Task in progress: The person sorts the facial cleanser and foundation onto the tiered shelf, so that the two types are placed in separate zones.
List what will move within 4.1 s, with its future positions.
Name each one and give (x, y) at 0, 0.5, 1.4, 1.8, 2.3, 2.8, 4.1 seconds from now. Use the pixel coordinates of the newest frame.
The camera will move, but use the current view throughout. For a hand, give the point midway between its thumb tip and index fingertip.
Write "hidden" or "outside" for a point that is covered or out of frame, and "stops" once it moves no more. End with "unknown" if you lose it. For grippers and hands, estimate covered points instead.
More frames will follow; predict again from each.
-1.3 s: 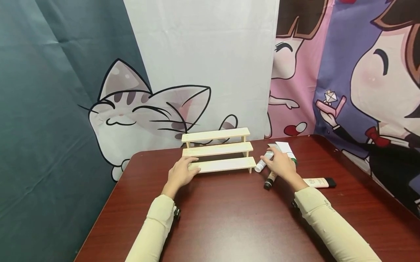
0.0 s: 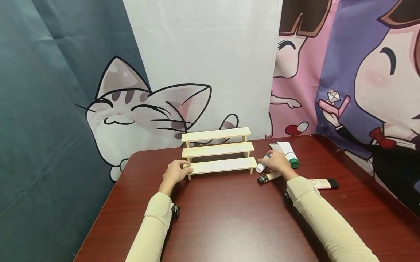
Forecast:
small grey-white cleanser tube: (264, 163) (265, 162) (265, 156) (261, 149) (255, 143) (244, 139) (224, 129)
right hand: (263, 158) (264, 158) (263, 153) (260, 146) (254, 140) (243, 135) (225, 126)

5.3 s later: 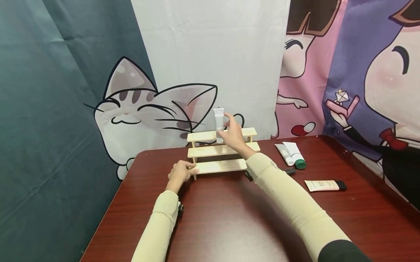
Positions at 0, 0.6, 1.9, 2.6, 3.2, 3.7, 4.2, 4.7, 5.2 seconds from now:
small grey-white cleanser tube: (219, 124) (212, 121) (203, 121) stops
right hand: (220, 122) (213, 122) (204, 122) (204, 122) (203, 124) (208, 126) (216, 126) (224, 128) (230, 132)

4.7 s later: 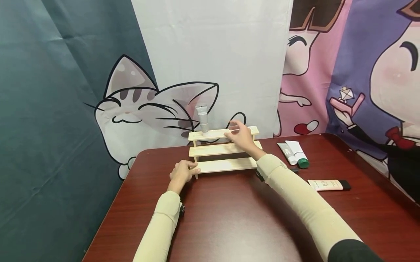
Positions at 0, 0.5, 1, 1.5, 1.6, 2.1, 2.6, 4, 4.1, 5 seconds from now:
right hand: (226, 127) (232, 131) (238, 134) (247, 137) (249, 137) (259, 138) (270, 139) (286, 148) (287, 148) (285, 150)

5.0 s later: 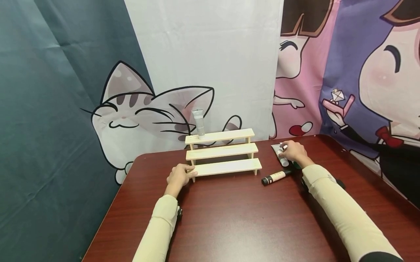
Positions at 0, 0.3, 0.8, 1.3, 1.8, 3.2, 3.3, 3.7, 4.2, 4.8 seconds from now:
pale grey tube with gold label: (280, 155) (280, 155) (277, 154) (277, 153) (275, 150) (263, 142) (262, 142) (256, 140) (248, 137) (239, 133)
right hand: (280, 151) (279, 152) (274, 153) (274, 152) (272, 148) (261, 139) (258, 138) (252, 137) (244, 133) (236, 130)

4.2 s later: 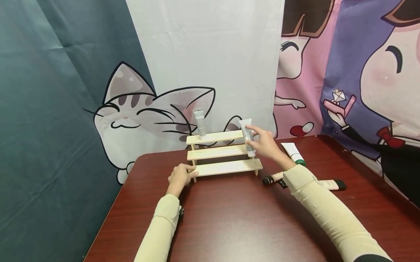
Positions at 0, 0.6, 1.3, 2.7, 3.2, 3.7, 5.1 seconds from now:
pale grey tube with gold label: (249, 138) (240, 133) (233, 130) (221, 122) stops
right hand: (245, 133) (237, 131) (231, 127) (220, 118) stops

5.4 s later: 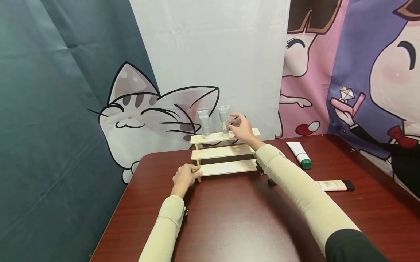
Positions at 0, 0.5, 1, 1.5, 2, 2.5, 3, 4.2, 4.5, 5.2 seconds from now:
right hand: (229, 120) (234, 124) (239, 129) (251, 133) (267, 137) (281, 139) (296, 142) (302, 152) (300, 152) (298, 152)

